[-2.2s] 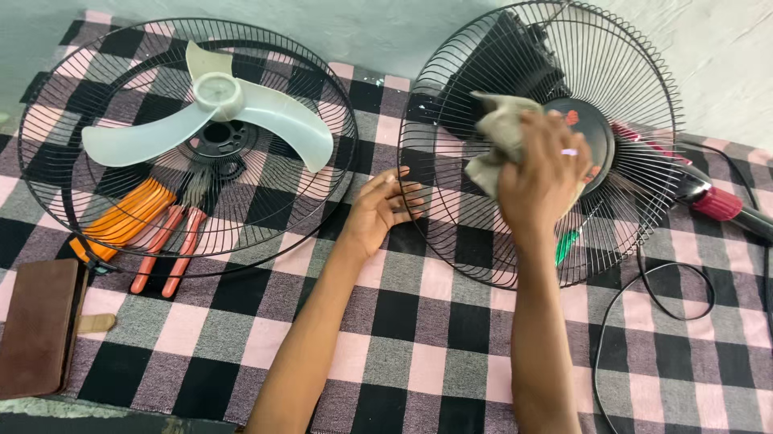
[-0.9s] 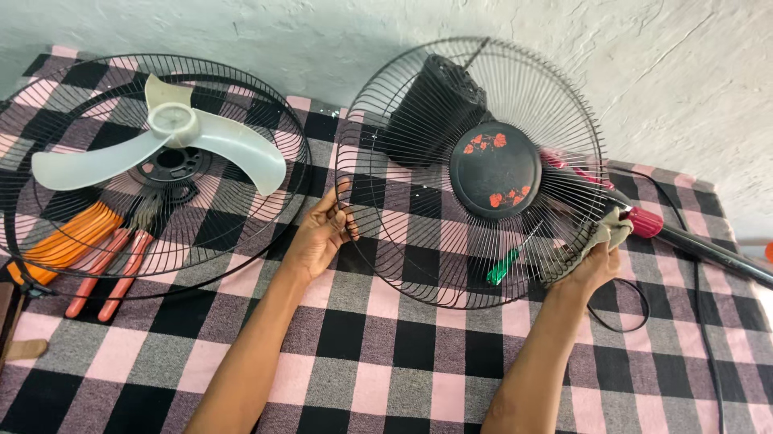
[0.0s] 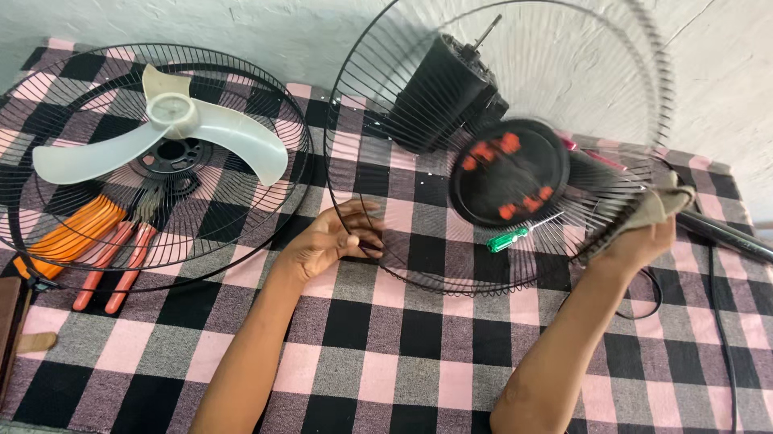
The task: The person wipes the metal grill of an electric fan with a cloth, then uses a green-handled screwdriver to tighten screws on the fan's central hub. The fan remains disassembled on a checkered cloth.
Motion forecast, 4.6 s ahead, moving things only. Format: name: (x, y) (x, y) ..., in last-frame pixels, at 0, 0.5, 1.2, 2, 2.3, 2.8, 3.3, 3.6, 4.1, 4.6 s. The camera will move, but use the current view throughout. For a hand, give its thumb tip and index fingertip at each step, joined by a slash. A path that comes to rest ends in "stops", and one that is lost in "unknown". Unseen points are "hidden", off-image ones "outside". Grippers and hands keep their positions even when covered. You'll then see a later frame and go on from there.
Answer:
black wire fan grill with red-flowered hub: (505, 163) (475, 170) (465, 171) (461, 167) (475, 159) stops
beige wiping cloth: (643, 215) (615, 205) (531, 166) (467, 160) (427, 174) (462, 157) (436, 180) (478, 162) (524, 188) (490, 172)
left hand: (356, 241)/(373, 207) (361, 263)/(362, 254) (365, 268)/(385, 233) (360, 260)/(374, 215) (363, 253)/(376, 210) (363, 251)/(363, 202) (365, 250)/(367, 205) stops
right hand: (654, 198)/(652, 189) (612, 195)/(608, 194) (463, 168)/(509, 138) (443, 156)/(463, 127) (382, 191)/(399, 151) (441, 163)/(453, 135) (399, 190)/(414, 155) (447, 167)/(470, 131) (501, 174)/(539, 146) (445, 169)/(479, 134)

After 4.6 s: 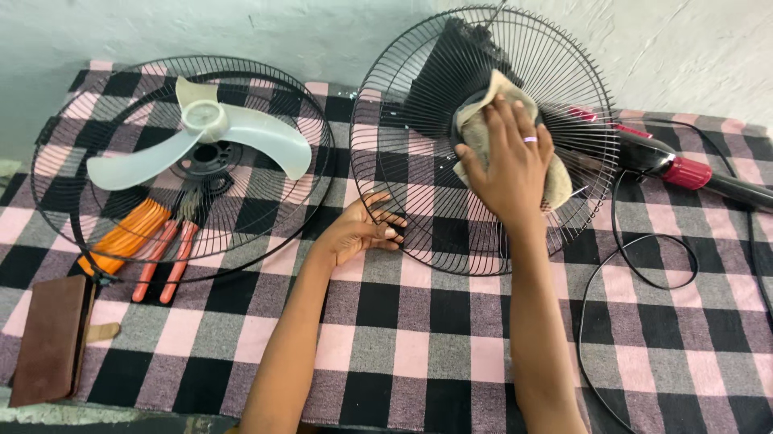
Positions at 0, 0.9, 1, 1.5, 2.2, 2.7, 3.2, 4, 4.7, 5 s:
beige wiping cloth: (507, 142) (466, 144) (471, 126) (545, 160) (461, 125) (536, 132) (462, 164) (446, 184) (431, 144) (515, 186)
left hand: (389, 227)/(389, 193) (386, 227)/(386, 191) (387, 229)/(386, 191) (378, 200)/(367, 171) (380, 198)/(375, 175) (382, 202)/(376, 179) (380, 197)/(379, 177) (381, 204)/(381, 183) (388, 204)/(387, 184) (387, 202)/(385, 183)
right hand: (463, 143)/(494, 107) (414, 156)/(447, 104) (433, 134)/(465, 89) (522, 160)/(568, 133) (415, 140)/(449, 91) (513, 113)/(561, 85) (424, 183)/(456, 130) (413, 204)/(438, 150) (397, 154)/(433, 102) (500, 163)/(554, 123)

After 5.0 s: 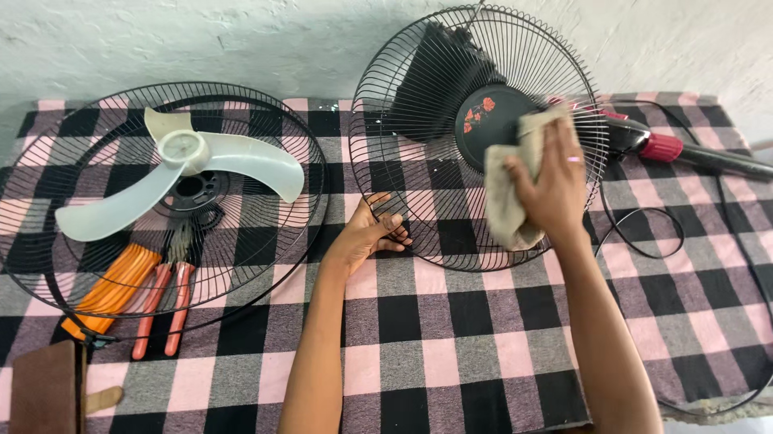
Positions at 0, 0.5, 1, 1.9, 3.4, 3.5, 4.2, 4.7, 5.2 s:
beige wiping cloth: (522, 181) (429, 133) (513, 147) (495, 149) (510, 173) (537, 168) (527, 134) (540, 91) (506, 85)
left hand: (400, 214)/(389, 194) (397, 215)/(390, 195) (402, 214)/(391, 194) (398, 218)/(392, 199) (386, 210)/(383, 197) (391, 214)/(387, 200) (389, 213)/(384, 208) (405, 211)/(394, 209) (396, 203)/(387, 199)
right hand: (505, 160)/(550, 116) (402, 139)/(433, 88) (503, 115)/(551, 79) (475, 132)/(525, 92) (507, 166)/(538, 127) (548, 142)/(581, 110) (520, 96)/(557, 64) (548, 30)/(567, 40) (503, 22)/(520, 16)

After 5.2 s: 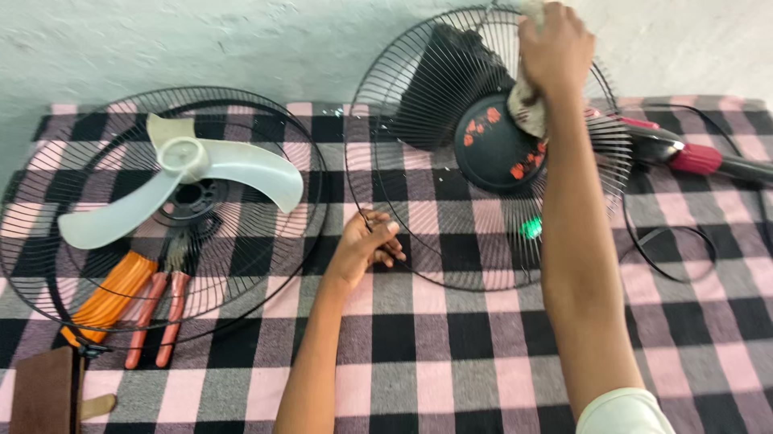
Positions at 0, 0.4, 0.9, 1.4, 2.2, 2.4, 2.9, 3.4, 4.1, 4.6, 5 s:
black wire fan grill with red-flowered hub: (496, 145) (500, 153) (490, 150) (500, 164) (503, 149) (506, 152) (503, 153) (506, 148) (565, 172) (548, 166) (511, 266)
beige wiping cloth: (527, 90) (524, 92) (501, 100) (462, 76) (408, 90) (404, 96) (440, 187) (600, 246) (610, 254) (610, 247) (600, 224)
left hand: (394, 225)/(387, 217) (396, 237)/(390, 225) (392, 228)/(385, 218) (398, 240)/(392, 230) (394, 230)/(390, 218) (396, 231)/(394, 218) (400, 232)/(394, 212) (402, 230)/(380, 195) (403, 227)/(380, 185) (397, 231)/(366, 180) (376, 216)/(359, 177)
right hand: (524, 19)/(545, 10) (517, 25)/(511, 15) (498, 47)/(488, 42) (434, 16)/(449, 13) (374, 63)/(392, 42) (366, 67)/(387, 50) (426, 218)/(420, 181) (645, 213)/(621, 205) (683, 226)/(657, 178) (676, 221)/(646, 178) (642, 220)/(622, 185)

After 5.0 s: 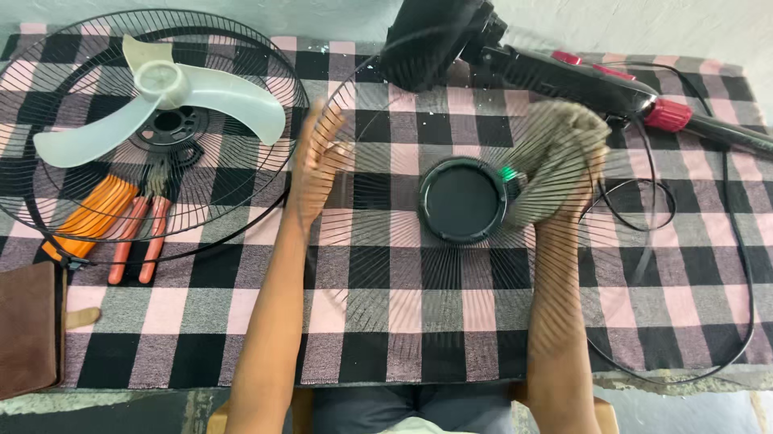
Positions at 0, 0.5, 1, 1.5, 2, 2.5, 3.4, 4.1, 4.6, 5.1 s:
black wire fan grill with red-flowered hub: (469, 200) (464, 210) (457, 187) (444, 182) (434, 189) (421, 194) (429, 192) (428, 192) (431, 193) (416, 200)
beige wiping cloth: (556, 159) (550, 171) (639, 206) stops
green-handled screwdriver: (508, 175) (508, 175) (508, 175) (604, 143) (470, 143) (416, 134) (433, 136) (430, 134) (423, 128) (391, 134)
left hand: (336, 141)/(323, 103) (337, 158)/(345, 133) (323, 151)/(322, 124) (316, 148)/(315, 121) (305, 136)/(311, 118) (307, 139)/(320, 113) (309, 135)/(325, 113) (307, 134)/(323, 112) (317, 133)/(325, 113) (413, 150)/(414, 136)
right hand: (597, 157)/(585, 124) (577, 157)/(596, 144) (546, 174)/(579, 151) (610, 146)/(621, 138) (494, 138)/(529, 101) (454, 126)/(482, 94) (473, 128)/(507, 98) (469, 128)/(502, 98) (461, 118)/(485, 90) (412, 123)/(420, 99)

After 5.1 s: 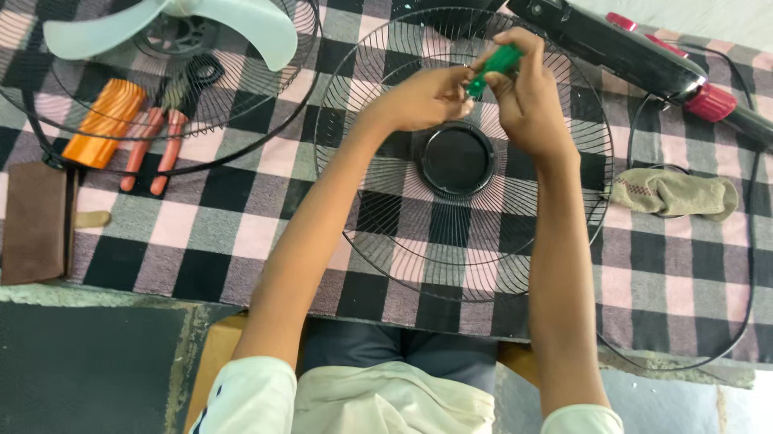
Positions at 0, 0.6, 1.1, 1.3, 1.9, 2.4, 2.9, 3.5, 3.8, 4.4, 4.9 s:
green-handled screwdriver: (489, 72) (487, 70) (501, 68) (500, 61) (490, 58) (485, 67) hidden hidden hidden (476, 118) (515, 139)
left hand: (470, 104)/(472, 90) (476, 101)/(484, 95) (490, 86)/(502, 57) (493, 86)/(494, 66) (491, 79)/(495, 73) (490, 91)/(481, 70) (490, 113)/(480, 80) (455, 117)/(454, 115) (474, 120)/(475, 117) (470, 133)/(469, 129) (463, 135)/(466, 126)
right hand: (484, 72)/(501, 45) (482, 56)/(488, 28) (485, 56)/(513, 21) (491, 48)/(514, 23) (489, 45)/(484, 26) (480, 53)/(485, 39) (474, 87)/(490, 84) (465, 101)/(456, 94) (476, 126)/(510, 106) (476, 112)/(494, 104) (520, 130)/(506, 128)

